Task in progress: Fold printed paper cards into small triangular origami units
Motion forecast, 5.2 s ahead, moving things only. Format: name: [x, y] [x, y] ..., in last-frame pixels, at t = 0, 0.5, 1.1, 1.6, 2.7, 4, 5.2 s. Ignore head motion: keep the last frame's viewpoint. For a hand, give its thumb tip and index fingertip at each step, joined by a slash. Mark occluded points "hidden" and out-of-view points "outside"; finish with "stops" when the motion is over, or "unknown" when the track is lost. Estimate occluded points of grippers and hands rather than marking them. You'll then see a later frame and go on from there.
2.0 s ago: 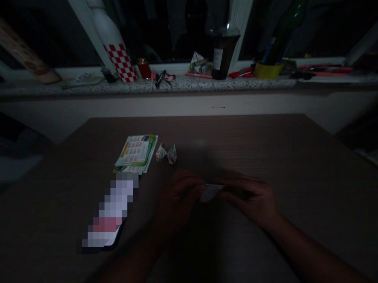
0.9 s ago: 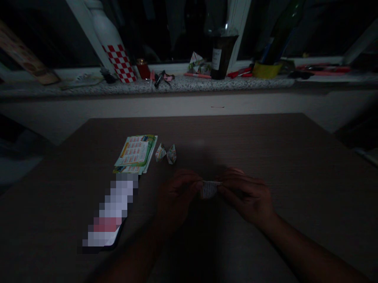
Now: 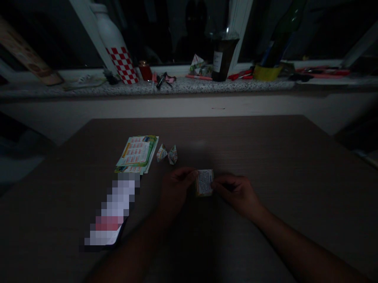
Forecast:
folded green and white printed card: [204, 182] [200, 179] [200, 179] [199, 178] [214, 184] [216, 179] [213, 191]
left hand: [199, 172]/[198, 173] [194, 168]/[193, 168] [194, 168]/[192, 169] [192, 168]/[191, 169] [203, 194]/[202, 167] [212, 195]/[206, 173] [199, 200]/[212, 199]
right hand: [211, 185]/[209, 187] [210, 183]/[207, 186] [209, 183]/[208, 189] [209, 184]/[209, 190] [224, 174]/[225, 182] [218, 186]/[215, 162] [224, 187]/[213, 178]

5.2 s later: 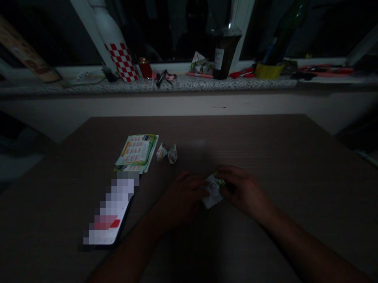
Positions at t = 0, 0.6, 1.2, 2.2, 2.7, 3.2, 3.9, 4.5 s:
left hand: [199, 200]/[213, 198] [206, 202]/[211, 199] [207, 189]/[206, 190] [208, 187]/[204, 188] [208, 187]/[205, 188] [207, 188]/[204, 188] [214, 194]/[204, 188] [210, 193]/[201, 190]
right hand: [225, 187]/[213, 178] [218, 198]/[208, 190] [220, 195]/[210, 185] [217, 197]/[210, 184] [214, 193]/[209, 188] [218, 197]/[207, 186] stops

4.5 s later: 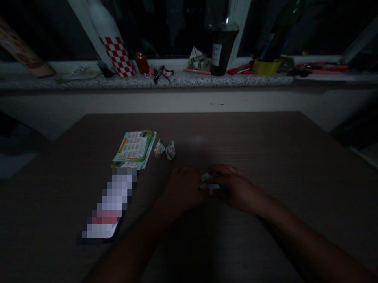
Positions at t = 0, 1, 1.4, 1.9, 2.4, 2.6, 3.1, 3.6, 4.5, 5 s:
left hand: [207, 188]/[199, 185] [188, 188]/[194, 185] [204, 192]/[208, 188] [204, 186]/[205, 187] [204, 181]/[205, 182] [206, 185]/[208, 184] [212, 186]/[210, 188] [207, 185]/[206, 188] [210, 187]/[212, 182] [206, 184]/[198, 172]
right hand: [215, 192]/[204, 183] [218, 194]/[204, 183] [218, 194]/[203, 181] [216, 190]/[208, 185] [221, 184]/[216, 184] [222, 183]/[219, 184] [216, 188]/[213, 189] [217, 191]/[217, 191] [222, 187]/[220, 186] [223, 186]/[222, 187]

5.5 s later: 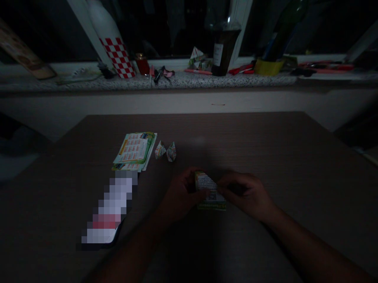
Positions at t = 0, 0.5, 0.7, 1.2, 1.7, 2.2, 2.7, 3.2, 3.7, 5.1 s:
folded green and white printed card: [210, 193] [210, 192] [209, 188] [212, 185] [217, 184] [215, 180] [214, 188] [210, 184] [216, 184] [211, 181]
left hand: [211, 193]/[205, 176] [208, 189]/[203, 182] [206, 189]/[204, 182] [205, 190]/[210, 192] [207, 195]/[216, 193] [203, 193]/[211, 192] [211, 192]/[211, 190] [199, 186]/[206, 184] [210, 192]/[217, 191] [198, 179]/[198, 183]
right hand: [220, 189]/[218, 189] [218, 188]/[219, 190] [219, 188]/[221, 190] [219, 193]/[220, 189] [225, 182]/[228, 185] [230, 180]/[228, 171] [220, 192]/[221, 191] [221, 188]/[220, 188] [223, 183]/[224, 185] [223, 191]/[225, 192]

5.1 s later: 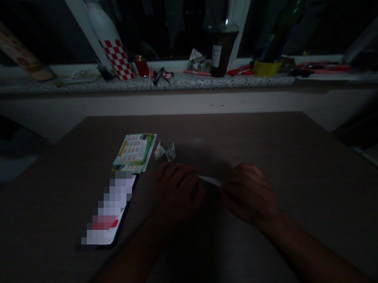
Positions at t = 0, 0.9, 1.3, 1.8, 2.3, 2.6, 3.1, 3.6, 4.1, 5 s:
folded green and white printed card: [210, 182] [210, 182] [211, 184] [219, 188] [214, 180] [213, 182] [211, 179] [214, 187] [214, 192] [214, 193]
left hand: [197, 180]/[198, 184] [198, 181]/[199, 183] [201, 187]/[203, 180] [211, 195]/[214, 193] [203, 183]/[203, 182] [207, 187]/[206, 185] [205, 181]/[207, 182] [198, 190]/[212, 179] [205, 206]/[210, 201] [205, 201]/[212, 201]
right hand: [223, 192]/[225, 193] [222, 193]/[223, 195] [223, 192]/[223, 193] [220, 191]/[221, 188] [227, 180]/[226, 174] [224, 181]/[223, 171] [220, 184]/[226, 159] [226, 180]/[219, 165] [218, 193]/[213, 188] [221, 199]/[209, 190]

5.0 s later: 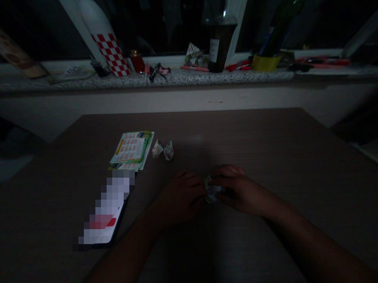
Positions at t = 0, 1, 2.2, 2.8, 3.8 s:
folded green and white printed card: [213, 190] [216, 173] [214, 180] [214, 182] [211, 179]
left hand: [203, 198]/[210, 198] [206, 183]/[211, 184] [207, 183]/[207, 176] [208, 184]/[206, 181] [207, 183]/[203, 184]
right hand: [219, 196]/[207, 188] [221, 177]/[219, 180] [217, 184]/[224, 190] [217, 185]/[223, 187] [216, 187]/[222, 203]

